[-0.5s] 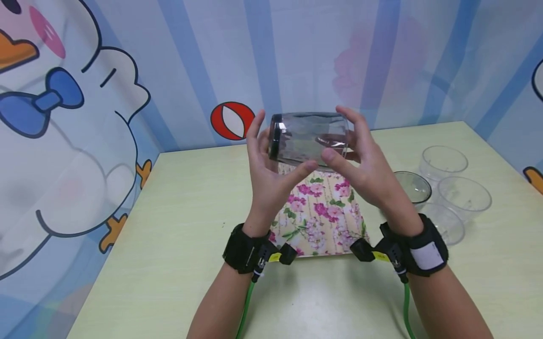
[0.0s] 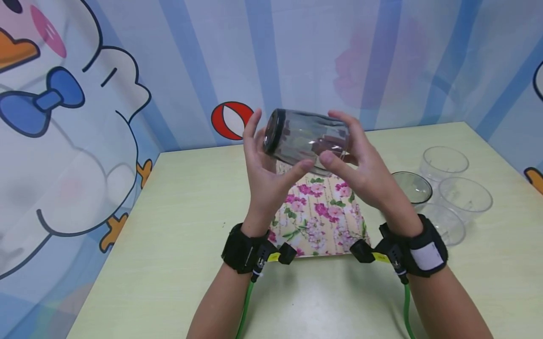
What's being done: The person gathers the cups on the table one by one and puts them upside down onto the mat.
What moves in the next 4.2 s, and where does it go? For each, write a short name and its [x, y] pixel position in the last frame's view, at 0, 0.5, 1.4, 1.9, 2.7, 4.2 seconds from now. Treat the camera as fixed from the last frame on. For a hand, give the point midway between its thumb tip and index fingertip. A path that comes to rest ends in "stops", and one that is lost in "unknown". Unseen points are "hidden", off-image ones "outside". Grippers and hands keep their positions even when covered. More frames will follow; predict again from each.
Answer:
smoky gray tumbler: [306, 140] [303, 141] [295, 143] [295, 146] [303, 150] [315, 151]
left hand: [280, 136] [276, 136] [274, 135] [279, 137] [289, 140] [307, 147]
right hand: [320, 135] [314, 144] [302, 157] [300, 161] [312, 149] [323, 137]

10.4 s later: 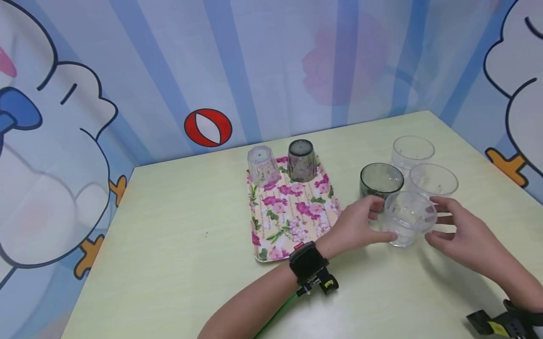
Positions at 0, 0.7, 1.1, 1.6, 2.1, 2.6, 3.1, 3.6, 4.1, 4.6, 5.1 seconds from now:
clear faceted tumbler: [407, 218] [408, 218] [407, 219] [408, 219] [411, 215] [410, 210] [403, 202] [389, 192] [372, 187] [353, 184] [336, 185]
left hand: [380, 215] [384, 217] [385, 217] [385, 217] [388, 215] [387, 210] [381, 204] [368, 194] [354, 188] [339, 186] [326, 187]
right hand: [413, 212] [403, 214] [404, 214] [404, 215] [406, 211] [407, 207] [401, 198] [391, 188] [376, 182] [360, 180] [346, 181]

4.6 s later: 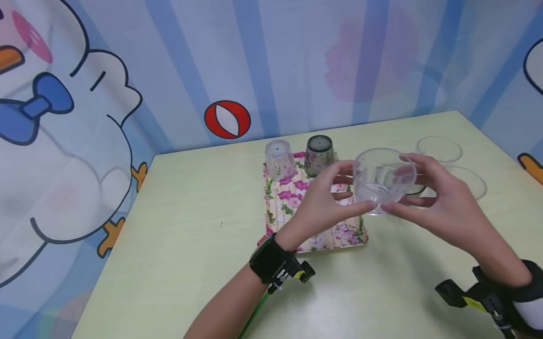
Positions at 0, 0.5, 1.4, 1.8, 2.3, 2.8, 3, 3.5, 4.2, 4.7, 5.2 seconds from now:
clear faceted tumbler: [383, 181] [366, 180] [339, 177] [321, 180] [310, 181] [307, 178] [308, 177] [303, 180] [306, 174] [304, 171] [302, 170]
left hand: [359, 184] [345, 185] [320, 182] [305, 184] [294, 184] [292, 184] [295, 187] [299, 189] [293, 184] [284, 180] [278, 175]
right hand: [382, 179] [366, 180] [339, 175] [323, 178] [312, 179] [312, 178] [312, 177] [309, 179] [313, 174] stops

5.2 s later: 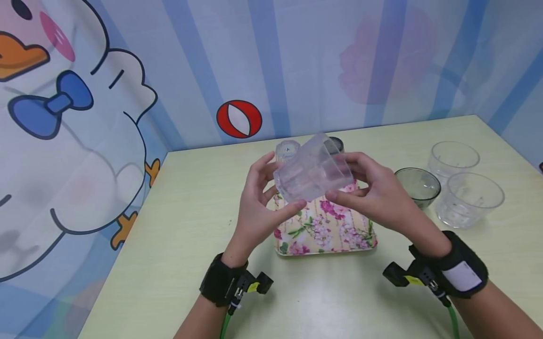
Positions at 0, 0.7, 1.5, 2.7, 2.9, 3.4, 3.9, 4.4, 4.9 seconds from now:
clear faceted tumbler: [312, 171] [312, 174] [313, 186] [310, 192] [311, 194] [308, 196] [310, 197] [310, 194] [311, 190]
right hand: [326, 177] [319, 185] [314, 202] [318, 187] [311, 191] [302, 196] [304, 198] [304, 194] [307, 191]

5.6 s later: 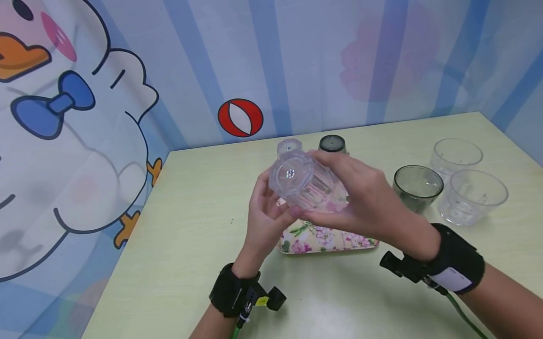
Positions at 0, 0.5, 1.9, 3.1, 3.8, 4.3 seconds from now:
clear faceted tumbler: [305, 182] [303, 179] [305, 172] [294, 178] [293, 183] [293, 184]
right hand: [303, 183] [304, 185] [308, 164] [293, 173] [292, 179] [293, 180]

